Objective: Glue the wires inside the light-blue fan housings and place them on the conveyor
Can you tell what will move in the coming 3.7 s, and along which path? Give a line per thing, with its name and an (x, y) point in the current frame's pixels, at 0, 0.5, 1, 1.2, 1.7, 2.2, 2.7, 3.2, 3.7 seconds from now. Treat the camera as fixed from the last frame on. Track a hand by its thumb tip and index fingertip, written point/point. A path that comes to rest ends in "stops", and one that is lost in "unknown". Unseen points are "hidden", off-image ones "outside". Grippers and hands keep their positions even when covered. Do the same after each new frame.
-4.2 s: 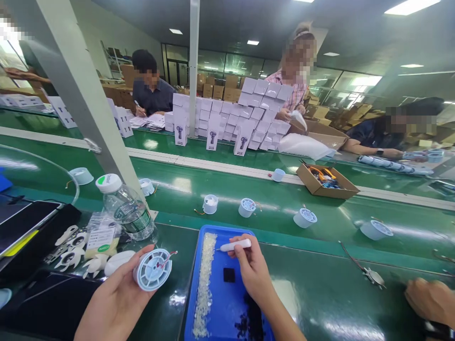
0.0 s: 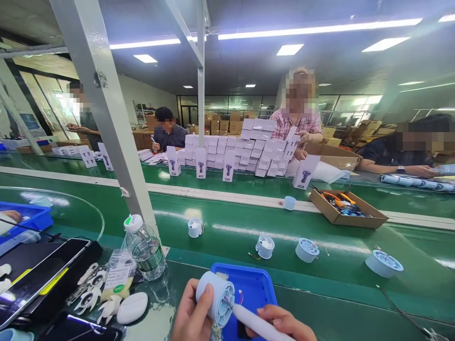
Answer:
white glue tube: hidden hidden (238, 311) (287, 307) (284, 333) (267, 294) (247, 289) (268, 277) (275, 275)
light-blue fan housing with wires: (215, 297) (247, 284) (278, 271) (271, 230) (256, 254) stops
light-blue fan housing with wires: (265, 246) (265, 246) (265, 246) (265, 246) (293, 261) (266, 214) (156, 301) (168, 306) (164, 313)

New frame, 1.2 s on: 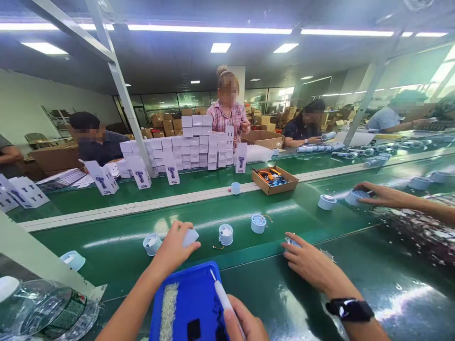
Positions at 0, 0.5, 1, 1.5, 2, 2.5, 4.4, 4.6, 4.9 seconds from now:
white glue tube: (224, 299) (230, 323) (203, 298) (187, 303) (206, 279) (214, 273) hidden (171, 320) (198, 295)
light-blue fan housing with wires: (189, 238) (220, 255) stops
light-blue fan housing with wires: (226, 234) (245, 245) (211, 213) outside outside outside hidden (155, 288) (153, 284)
left hand: (199, 245)/(193, 236) (237, 249)/(237, 236) (200, 219)/(202, 213) outside outside outside unknown
right hand: (295, 265)/(295, 276) (305, 264)/(312, 272) (198, 297)/(199, 303) (185, 299)/(184, 303) (200, 278)/(202, 286) (210, 270)/(211, 278) (345, 255)/(352, 264) (242, 293)/(244, 309) (193, 295)/(193, 297)

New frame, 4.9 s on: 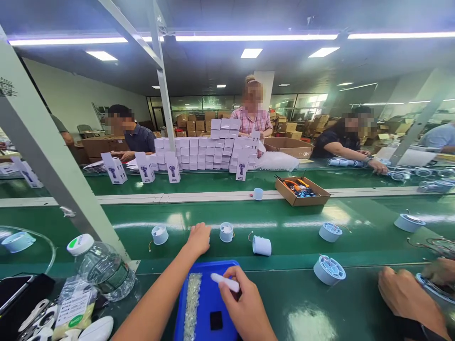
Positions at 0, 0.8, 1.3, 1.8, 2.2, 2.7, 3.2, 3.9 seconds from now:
white glue tube: (225, 281) (218, 285) (219, 290) (216, 286) (235, 306) (241, 328) outside (234, 328)
light-blue fan housing with wires: (197, 258) (197, 243) stops
light-blue fan housing with wires: (226, 231) (172, 244) (135, 296) (127, 307) (129, 314) (141, 315) (144, 312) (163, 314)
left hand: (218, 233)/(216, 225) (172, 239)/(175, 241) (135, 286)/(137, 290) (126, 296)/(130, 298) (129, 298)/(128, 303) (141, 300)/(142, 306) (145, 299)/(144, 303) (157, 304)/(163, 293)
right hand: (222, 280)/(221, 282) (215, 281)/(215, 288) (214, 286)/(216, 294) (214, 284)/(212, 291) (233, 299)/(229, 304) (240, 326)/(234, 328) (235, 340)/outside (231, 323)/(229, 329)

